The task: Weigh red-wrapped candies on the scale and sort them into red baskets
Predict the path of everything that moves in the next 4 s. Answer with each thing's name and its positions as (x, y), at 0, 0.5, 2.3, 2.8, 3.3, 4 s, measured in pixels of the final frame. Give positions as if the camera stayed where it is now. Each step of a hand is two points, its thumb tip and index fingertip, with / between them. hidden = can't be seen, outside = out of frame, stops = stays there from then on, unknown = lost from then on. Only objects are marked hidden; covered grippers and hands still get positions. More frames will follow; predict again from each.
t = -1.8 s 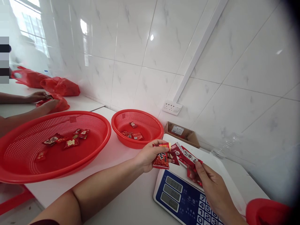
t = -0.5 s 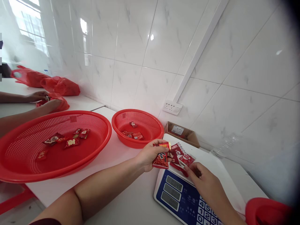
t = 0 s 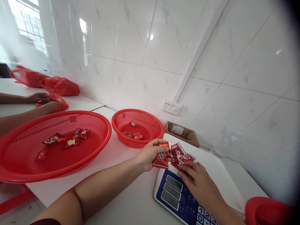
bunch of red candy packets: (161, 157) (161, 158) (165, 165) (165, 170) (166, 165) (160, 154)
long red candy with checkered ends: (176, 151) (177, 152) (186, 158) (189, 162) (186, 160) (180, 144)
dark red candy packet with white logo: (186, 159) (186, 157) outside outside outside (202, 155)
left hand: (169, 149)/(166, 144) (171, 149)/(167, 144) (178, 159)/(178, 159) (180, 160)/(181, 160) (180, 160)/(180, 159) (172, 144)/(168, 134)
right hand: (179, 170)/(177, 168) (181, 169)/(179, 166) outside outside outside (182, 147)/(182, 143)

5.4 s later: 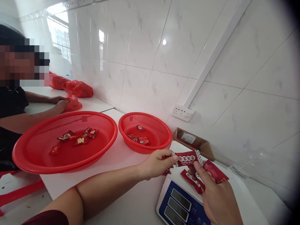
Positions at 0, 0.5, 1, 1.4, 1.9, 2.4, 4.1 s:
long red candy with checkered ends: (186, 159) (185, 160) (184, 160) (184, 160) (182, 159) (183, 159) (179, 150)
left hand: (182, 156)/(176, 164) (181, 156)/(174, 164) (183, 160)/(180, 166) (183, 157)/(180, 166) (181, 155)/(178, 165) (181, 154)/(178, 165) (177, 148)/(175, 157)

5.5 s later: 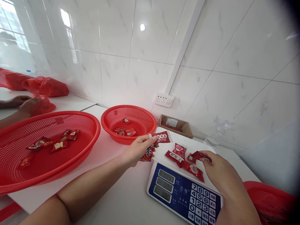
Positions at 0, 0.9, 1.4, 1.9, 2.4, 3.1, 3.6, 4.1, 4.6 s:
bunch of red candy packets: (148, 153) (148, 154) (148, 154) (149, 154) (149, 155) (150, 158) stops
long red candy with checkered ends: (161, 137) (161, 138) (161, 138) (162, 138) (162, 139) (165, 144) (166, 146) (166, 146) (163, 147)
left hand: (159, 135)/(157, 145) (159, 136)/(158, 146) (159, 136)/(158, 145) (159, 137)/(159, 145) (160, 137)/(159, 147) (163, 142)/(161, 151) (165, 145)/(162, 154) stops

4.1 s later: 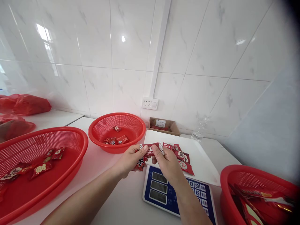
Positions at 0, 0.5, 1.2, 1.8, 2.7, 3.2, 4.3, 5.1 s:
bunch of red candy packets: (139, 164) (139, 164) (141, 163) (141, 164) (143, 160) (143, 158) (138, 156) (137, 160)
long red candy with checkered ends: (152, 149) (150, 150) (148, 150) (150, 150) (151, 148) (156, 143) (159, 140) (155, 140)
left hand: (149, 146)/(151, 156) (149, 146)/(150, 157) (150, 146)/(148, 157) (150, 146)/(150, 155) (151, 146)/(149, 149) (152, 145)/(148, 143) (144, 142)/(144, 141) (145, 148)/(144, 144)
right hand: (153, 145)/(154, 159) (154, 144)/(153, 160) (152, 145)/(156, 161) (156, 145)/(163, 162) (155, 145)/(155, 158) (161, 142)/(156, 152) (161, 140)/(157, 145) (155, 143)/(153, 143)

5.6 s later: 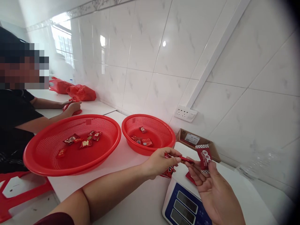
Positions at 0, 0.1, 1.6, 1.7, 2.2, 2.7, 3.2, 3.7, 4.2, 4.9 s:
long red candy with checkered ends: (205, 157) (206, 157) (185, 161) (185, 162) (207, 161) (222, 170) (236, 178) (233, 182) (233, 183) (229, 180)
left hand: (186, 160)/(182, 157) (186, 159)/(182, 157) (180, 149)/(177, 155) (181, 151)/(177, 156) (181, 151)/(178, 156) (184, 154)/(181, 156) (185, 156)/(182, 159) (187, 158)/(182, 160) (188, 158)/(183, 161) (189, 160)/(183, 162)
right hand: (210, 160)/(197, 160) (210, 159)/(198, 160) (189, 165)/(185, 169) (189, 165)/(185, 169) (211, 165)/(208, 171) unknown

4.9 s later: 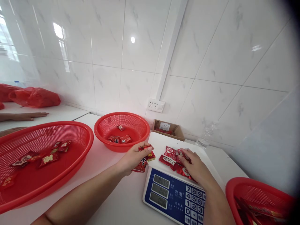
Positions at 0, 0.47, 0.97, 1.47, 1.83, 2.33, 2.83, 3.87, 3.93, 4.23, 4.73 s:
square red and white candy packet: (171, 152) (163, 150) (163, 151) (161, 150) (161, 149) (166, 147) (159, 149) (154, 153) (155, 153) (156, 146) (153, 147)
left hand: (155, 147)/(153, 150) (155, 147)/(154, 150) (153, 147)/(153, 149) (154, 147)/(153, 149) (154, 147)/(153, 149) (154, 149)/(153, 146) (154, 147)/(151, 152) (151, 144)/(151, 150) (151, 144)/(149, 150) stops
right hand: (180, 155)/(180, 149) (166, 154)/(166, 147) (164, 155)/(165, 148) (163, 155)/(163, 153) (166, 151)/(166, 155) (177, 144)/(175, 147) (170, 145)/(168, 146) (156, 154)/(155, 148) (157, 152)/(155, 146) (160, 150)/(160, 159) (162, 148)/(160, 156)

